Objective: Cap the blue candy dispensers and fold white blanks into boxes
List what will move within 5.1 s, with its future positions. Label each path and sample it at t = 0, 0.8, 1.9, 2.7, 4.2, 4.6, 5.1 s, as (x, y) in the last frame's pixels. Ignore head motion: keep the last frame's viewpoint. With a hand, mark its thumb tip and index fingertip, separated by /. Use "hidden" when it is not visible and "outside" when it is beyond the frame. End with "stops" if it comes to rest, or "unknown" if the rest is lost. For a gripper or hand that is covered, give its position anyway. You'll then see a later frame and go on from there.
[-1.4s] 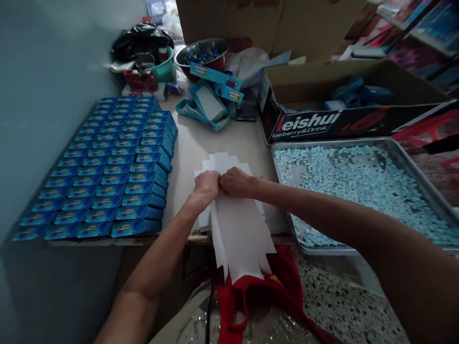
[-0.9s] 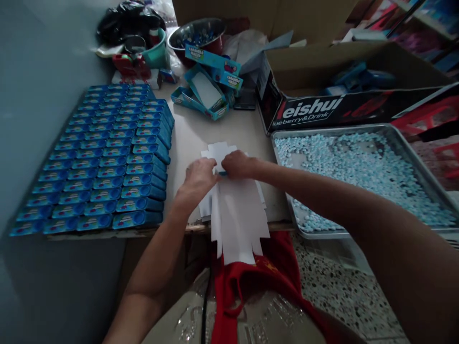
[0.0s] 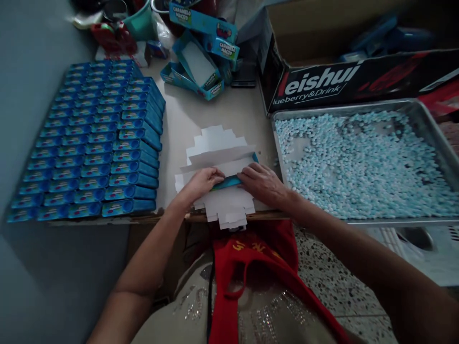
white and blue carton blank: (217, 170) (216, 176) (216, 165) (217, 173) (225, 190) (235, 200) (238, 211)
left hand: (221, 179)/(221, 182) (220, 194)/(223, 191) (206, 171)/(203, 172) (210, 187)/(204, 190) (221, 156)/(222, 152) (217, 165)/(223, 160) (227, 175)/(232, 173)
right hand: (240, 183)/(239, 181) (239, 189)/(240, 185) (220, 172)/(215, 170) (222, 183)/(221, 181) (241, 161)/(249, 151) (245, 163)/(243, 157) (250, 174)/(246, 166)

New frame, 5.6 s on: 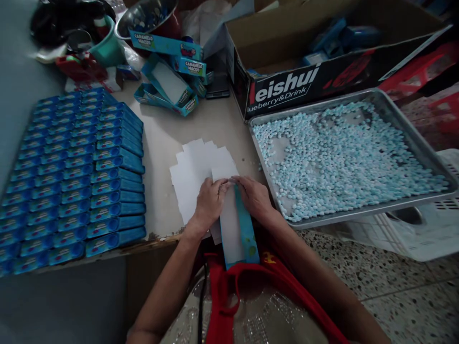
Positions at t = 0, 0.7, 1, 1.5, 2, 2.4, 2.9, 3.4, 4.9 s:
white and blue carton blank: (236, 223) (234, 226) (233, 228) (235, 225) (234, 224) (226, 211) (231, 212) (225, 207) (196, 15)
left hand: (224, 185)/(227, 181) (214, 188)/(217, 192) (217, 193)/(219, 189) (216, 190)/(216, 189) (215, 190)/(214, 191) (195, 197)/(197, 192) (217, 194)/(218, 197) (211, 192)/(214, 195) (179, 179)/(169, 168)
right hand: (238, 184)/(231, 182) (237, 193)/(234, 177) (236, 197)/(227, 185) (225, 188)/(225, 186) (222, 186)/(221, 184) (237, 205)/(239, 202) (235, 198)/(233, 198) (243, 197)/(241, 198) (211, 19)/(215, 53)

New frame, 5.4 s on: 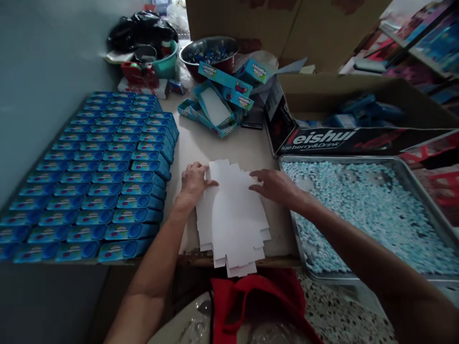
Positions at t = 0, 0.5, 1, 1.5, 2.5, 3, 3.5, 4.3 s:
white and blue carton blank: (235, 212) (235, 210) (240, 235) (240, 239) (240, 245) (244, 243) (242, 197) (234, 204)
left hand: (216, 183)/(208, 171) (208, 175)/(206, 175) (208, 201)/(212, 183) (223, 203)/(218, 192) (223, 203)/(225, 200) (224, 197)/(224, 199) (250, 220)/(248, 202) (240, 211)/(232, 218)
right hand: (250, 184)/(249, 174) (237, 180)/(235, 159) (261, 193)/(259, 184) (247, 196)/(242, 196) (238, 198)/(236, 192) (233, 199)/(231, 205) (264, 184)/(269, 182) (261, 229)/(256, 220)

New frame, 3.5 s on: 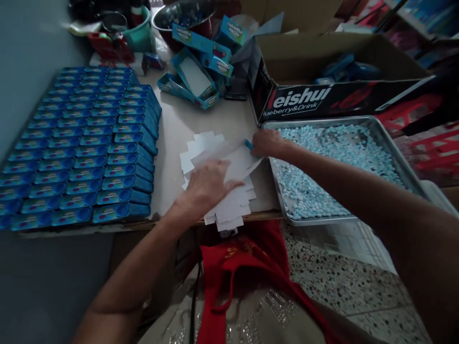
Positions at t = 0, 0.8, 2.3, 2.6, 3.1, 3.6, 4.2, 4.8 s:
white and blue carton blank: (226, 165) (220, 173) (219, 174) (214, 172) (215, 177) (214, 178) (228, 194) (230, 205)
left hand: (231, 181)/(228, 165) (224, 177)/(217, 185) (210, 157)/(217, 164) (212, 188)/(207, 192) (208, 186)/(204, 191) (206, 193)/(201, 195) (218, 170)/(207, 159) (219, 173)/(222, 170)
right hand: (246, 151)/(250, 150) (243, 189)/(239, 183) (239, 171)/(237, 175) (227, 180)/(218, 182) (223, 194)/(219, 192) (212, 191)/(217, 186) (241, 194)/(237, 196) (229, 183)/(223, 184)

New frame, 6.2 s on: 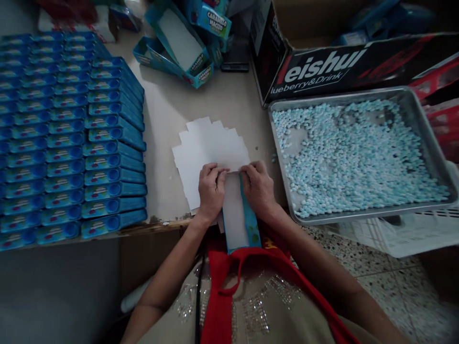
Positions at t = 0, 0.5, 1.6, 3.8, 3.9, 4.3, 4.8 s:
white and blue carton blank: (237, 206) (237, 210) (237, 208) outside outside outside outside
white and blue carton blank: (203, 151) (203, 151) (203, 151) (203, 151) (203, 151) (203, 151) (243, 193)
left hand: (223, 172)/(227, 172) (222, 168)/(222, 175) (221, 176)/(223, 178) (190, 139)/(177, 121) (192, 135)/(178, 116) (186, 125)/(183, 121) (175, 118)/(171, 106)
right hand: (244, 172)/(239, 173) (246, 176)/(241, 159) (232, 169)/(230, 174) outside outside (232, 121)/(229, 112) (257, 153)/(245, 134)

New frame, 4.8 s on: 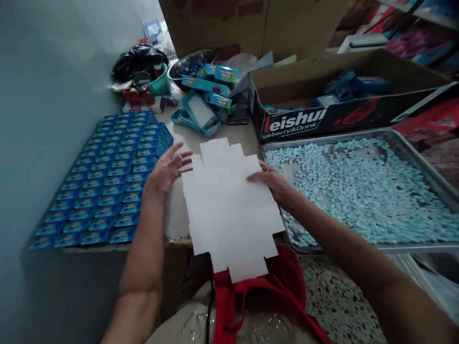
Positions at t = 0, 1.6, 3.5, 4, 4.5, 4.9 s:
white and blue carton blank: (231, 210) (237, 218) (238, 223) (223, 183) (218, 191) (223, 192)
left hand: (190, 158)/(190, 150) (216, 176)/(215, 184) (221, 185)/(224, 187) (241, 204)/(239, 187) (227, 205)/(222, 214) (225, 206)/(221, 206)
right hand: (248, 182)/(241, 167) (243, 188)/(238, 183) (226, 186)/(228, 190) (248, 173)/(257, 177) unknown

